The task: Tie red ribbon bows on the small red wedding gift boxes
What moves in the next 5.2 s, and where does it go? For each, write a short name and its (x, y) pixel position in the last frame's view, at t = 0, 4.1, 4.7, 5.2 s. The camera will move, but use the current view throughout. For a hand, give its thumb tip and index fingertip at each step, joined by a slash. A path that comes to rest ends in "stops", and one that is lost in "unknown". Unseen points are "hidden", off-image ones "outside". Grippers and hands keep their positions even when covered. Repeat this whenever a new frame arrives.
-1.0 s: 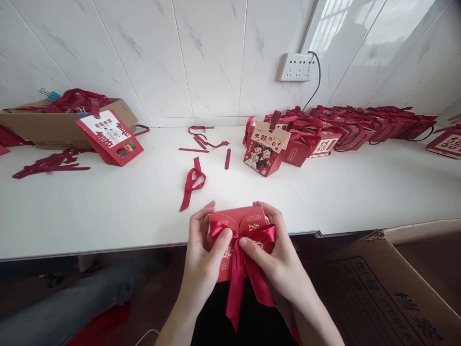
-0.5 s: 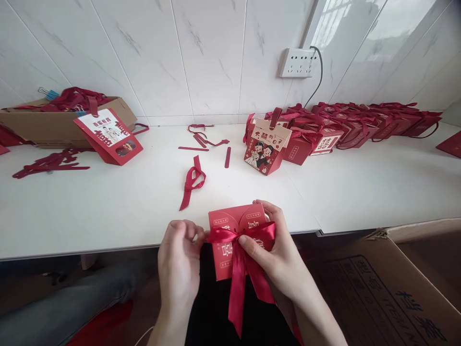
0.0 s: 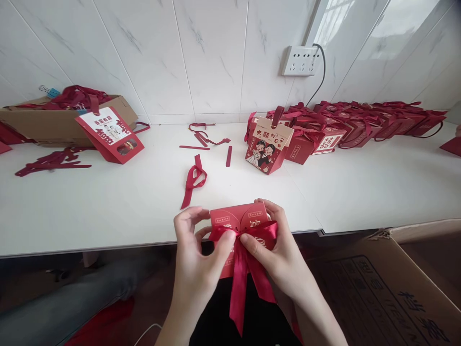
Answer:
small red gift box with satin bow: (241, 238) (370, 308) (358, 307) hidden
right hand: (244, 231)/(256, 203) (364, 328)/(380, 304) outside/(438, 322) outside

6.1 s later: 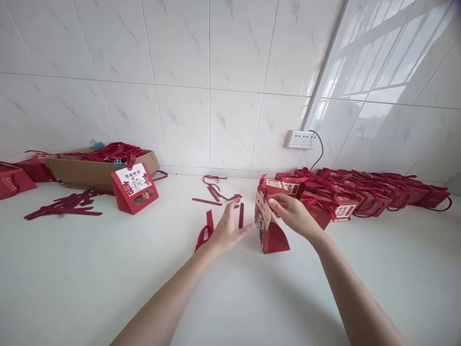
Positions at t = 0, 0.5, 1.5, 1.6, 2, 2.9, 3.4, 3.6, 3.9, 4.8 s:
red gift box with cartoon bride and groom and loop handle: (270, 225) (262, 251) (261, 262) (260, 262) (261, 264) (258, 263) (246, 256) (239, 219) (246, 228) (265, 249)
left hand: (253, 225)/(240, 199) (250, 215)/(247, 208) (259, 220)/(254, 230) (260, 221)/(256, 232) (260, 224)/(257, 233) (261, 218)/(258, 223) (258, 217)/(249, 218) (235, 202)/(229, 205) (255, 213)/(253, 205) (246, 217)/(256, 227)
right hand: (270, 202)/(266, 206) (266, 217)/(266, 223) (265, 219)/(266, 224) (264, 222)/(265, 226) (265, 226)/(265, 228) (265, 228)/(267, 230) (260, 221)/(265, 209) (242, 243)/(255, 212) (247, 241)/(252, 213) (275, 207)/(271, 219)

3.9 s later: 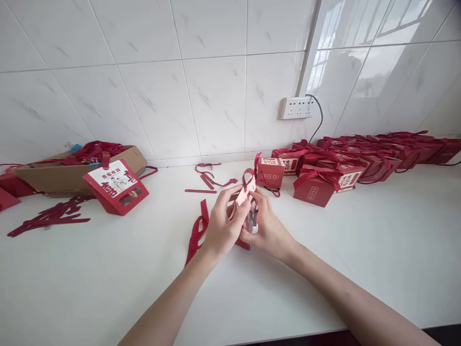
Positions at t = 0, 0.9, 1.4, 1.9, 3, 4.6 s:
red gift box with cartoon bride and groom and loop handle: (245, 211) (268, 230) (274, 224) (281, 216) (310, 237) (262, 232)
left hand: (246, 197)/(244, 188) (233, 203)/(248, 212) (264, 232)/(266, 251) (278, 241)/(269, 209) (287, 298)/(295, 234) (246, 197)/(237, 200)
right hand: (242, 227)/(245, 196) (269, 187)/(267, 200) unknown

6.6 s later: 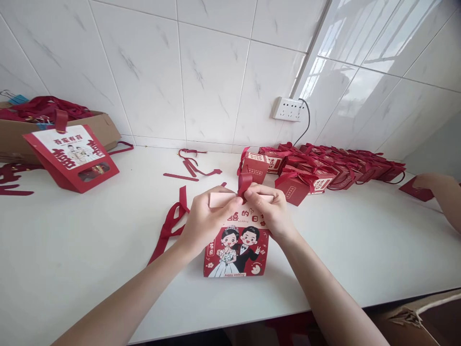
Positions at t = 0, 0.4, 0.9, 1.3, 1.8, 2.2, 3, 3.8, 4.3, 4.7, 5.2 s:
red gift box with cartoon bride and groom and loop handle: (237, 238) (238, 238) (238, 238) (238, 238) (238, 238) (238, 238) (237, 237) (236, 237) (237, 237) (237, 243) (240, 257)
right hand: (245, 192)/(243, 200) (245, 193)/(244, 201) (242, 194)/(242, 200) (244, 192)/(243, 201) (244, 192)/(243, 202) (244, 192)/(243, 201) (242, 198)/(240, 198) (242, 201)/(241, 199) (242, 201)/(242, 200) (240, 208)/(245, 205) (237, 205)/(240, 210)

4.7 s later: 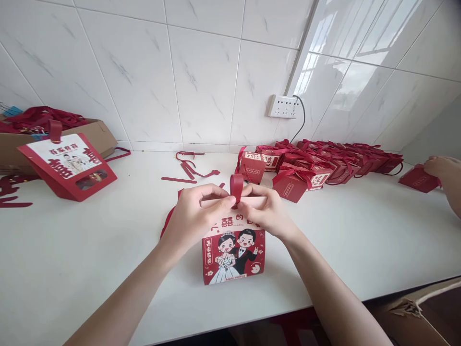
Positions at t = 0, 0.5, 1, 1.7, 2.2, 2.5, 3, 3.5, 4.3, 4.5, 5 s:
red gift box with cartoon bride and groom and loop handle: (234, 243) (238, 258) stops
left hand: (236, 197)/(232, 205) (237, 195)/(231, 206) (236, 194)/(232, 206) (238, 198)/(228, 206) (240, 201)/(232, 204) (233, 205)/(226, 212) (232, 206)/(224, 214) (236, 206)/(229, 213) (233, 207)/(228, 213) (233, 207)/(225, 214) (238, 202)/(231, 206)
right hand: (236, 208)/(241, 205) (233, 206)/(236, 210) (235, 208)/(245, 214) stops

